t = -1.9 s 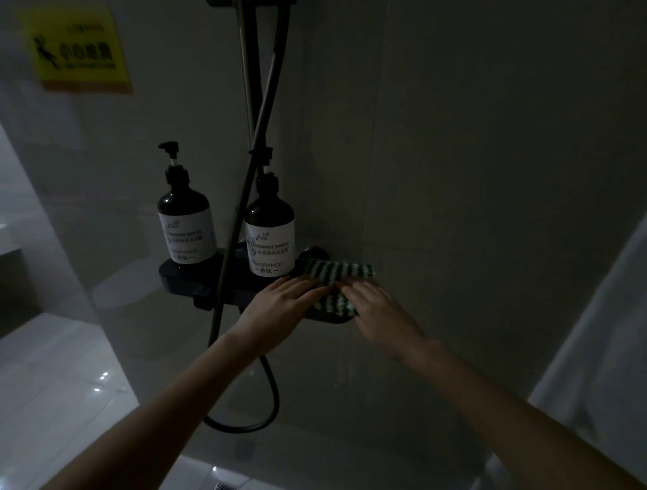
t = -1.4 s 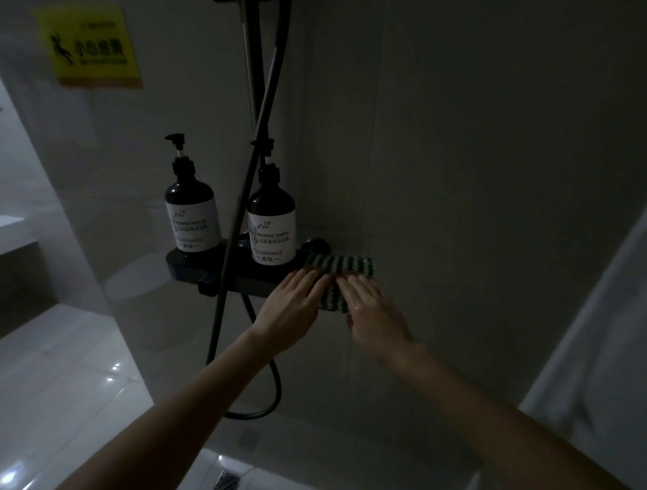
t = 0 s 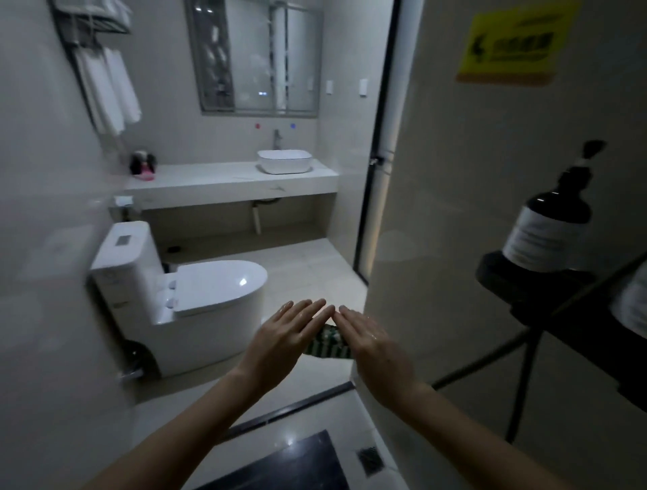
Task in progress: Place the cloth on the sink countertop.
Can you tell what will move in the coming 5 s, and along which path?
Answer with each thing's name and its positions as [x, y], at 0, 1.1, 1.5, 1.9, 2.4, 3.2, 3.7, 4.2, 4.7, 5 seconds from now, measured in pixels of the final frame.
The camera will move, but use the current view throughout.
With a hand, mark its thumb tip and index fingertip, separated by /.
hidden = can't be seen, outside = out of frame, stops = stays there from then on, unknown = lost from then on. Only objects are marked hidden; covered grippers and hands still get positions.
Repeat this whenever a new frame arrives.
green and white striped cloth: [330, 340] [276, 217] [280, 203] [283, 173] [273, 164] [232, 161] [219, 160] [219, 166] [220, 176] [219, 173]
left hand: [306, 336]/[329, 304] [265, 224]/[271, 203] [271, 205]/[276, 188] [273, 172]/[279, 163] [265, 163]/[269, 153] [224, 155]/[226, 153] [209, 158]/[213, 158] [212, 165]/[213, 169] [212, 176]/[215, 174] [199, 167]/[200, 166]
right hand: [349, 359]/[337, 316] [282, 213]/[276, 200] [286, 200]/[281, 191] [289, 167]/[283, 160] [277, 160]/[273, 153] [238, 157]/[230, 154] [224, 156]/[219, 156] [224, 162]/[221, 166] [224, 181]/[222, 179] [214, 175]/[212, 172]

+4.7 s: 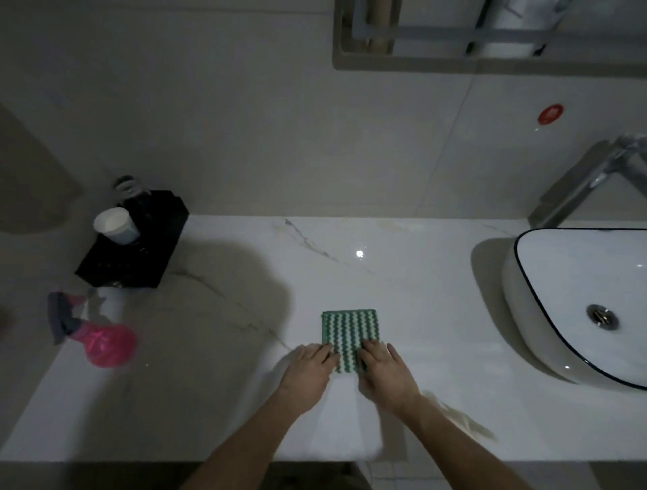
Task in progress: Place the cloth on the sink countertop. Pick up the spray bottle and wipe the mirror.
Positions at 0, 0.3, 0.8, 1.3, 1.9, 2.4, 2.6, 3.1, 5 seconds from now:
pink spray bottle with grey trigger: [97, 337] [97, 337] [97, 337] [97, 337] [101, 338] [106, 337] [108, 339] [196, 321] [282, 335]
left hand: [325, 365]/[338, 340] [280, 338]/[289, 315] [78, 371]/[85, 351] [71, 363]/[35, 339] [102, 334]/[53, 295] [104, 315]/[83, 297] [105, 313]/[87, 293] [201, 284]/[198, 273] [294, 316]/[275, 293]
right hand: [365, 401]/[357, 372] [333, 372]/[327, 343] [211, 332]/[197, 301] [135, 353]/[113, 319] [136, 345]/[117, 309] [189, 328]/[165, 298] [195, 331]/[170, 299] [271, 327]/[264, 294] [325, 364]/[331, 332]

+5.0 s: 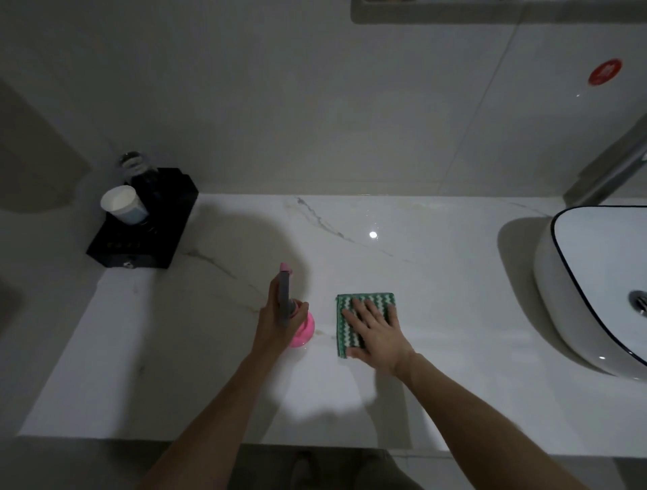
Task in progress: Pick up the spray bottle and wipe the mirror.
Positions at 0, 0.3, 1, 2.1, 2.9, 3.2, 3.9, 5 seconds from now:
green and white striped cloth: [366, 323] [367, 324] [366, 322] outside outside outside outside outside
pink spray bottle with grey trigger: [295, 318] [296, 319] [309, 322] [411, 60] outside outside outside outside
left hand: [307, 300]/[287, 276] [306, 304]/[293, 272] [318, 298]/[309, 266] outside outside outside outside outside
right hand: [340, 349]/[345, 315] [344, 351]/[351, 303] [369, 316]/[360, 301] outside unknown

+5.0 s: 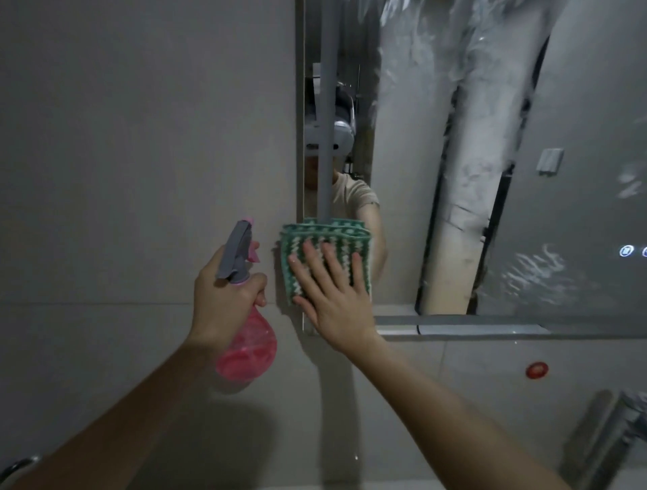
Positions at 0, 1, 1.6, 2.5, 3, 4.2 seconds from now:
green and white striped cloth: [328, 265] [389, 286] [410, 288] [345, 288] [372, 303] [408, 253]
pink spray bottle with grey trigger: [246, 323] [273, 357] [307, 367] [281, 378] [322, 387] [361, 361]
left hand: [263, 278]/[258, 254] [284, 314]/[281, 295] [323, 329]/[319, 320] [292, 337]/[286, 297] [331, 353]/[335, 319] [373, 316]/[370, 284]
right hand: [297, 289]/[296, 252] [347, 303]/[368, 269] [375, 309]/[382, 275] [312, 310]/[316, 275] [356, 331]/[345, 302] [373, 282]/[371, 248]

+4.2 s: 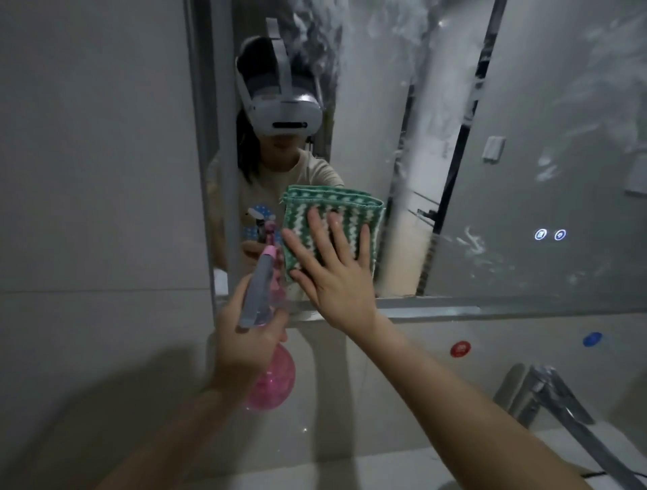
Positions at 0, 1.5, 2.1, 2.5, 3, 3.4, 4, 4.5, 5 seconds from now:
green and white striped cloth: [331, 233] [463, 236] [498, 279] [466, 224] [395, 252] [401, 179] [520, 157] [423, 159] [430, 170]
pink spray bottle with grey trigger: [267, 352] [457, 339] [458, 364] [437, 350] [379, 370] [371, 300] [429, 283] [364, 310] [365, 314]
left hand: [287, 302]/[280, 267] [460, 292]/[455, 275] [460, 321]/[455, 304] [438, 306]/[431, 278] [376, 325]/[380, 289] [374, 250]/[366, 226] [434, 234]/[439, 217] [367, 251]/[366, 247] [373, 252]/[368, 255]
right hand: [293, 265]/[290, 227] [439, 262]/[438, 226] [467, 302]/[473, 269] [433, 249]/[438, 210] [369, 278]/[366, 243] [378, 211]/[373, 165] [479, 182]/[499, 134] [385, 186]/[393, 134] [407, 193]/[404, 153]

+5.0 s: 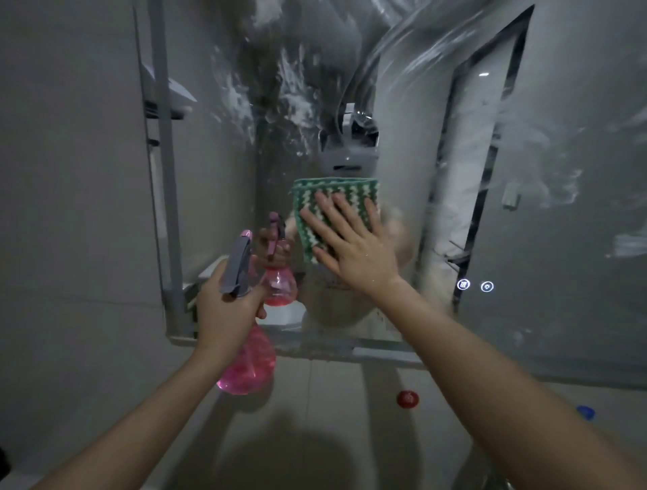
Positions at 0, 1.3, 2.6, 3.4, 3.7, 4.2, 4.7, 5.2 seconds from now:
green and white striped cloth: [337, 220] [283, 251] [250, 180] [283, 288] [375, 302] [382, 318] [337, 305] [488, 331]
pink spray bottle with grey trigger: [244, 337] [209, 362] [110, 301] [177, 382] [265, 406] [285, 425] [263, 403] [427, 431]
left hand: [262, 286]/[257, 289] [220, 313]/[214, 306] [131, 252]/[123, 247] [205, 339]/[202, 326] [286, 364]/[293, 338] [300, 387]/[297, 384] [281, 365]/[277, 359] [436, 387]/[427, 371]
right hand: [317, 239]/[310, 206] [261, 273]/[257, 237] [221, 204]/[212, 161] [275, 320]/[257, 287] [354, 326]/[349, 292] [351, 331]/[358, 298] [326, 329]/[319, 299] [471, 352]/[465, 322]

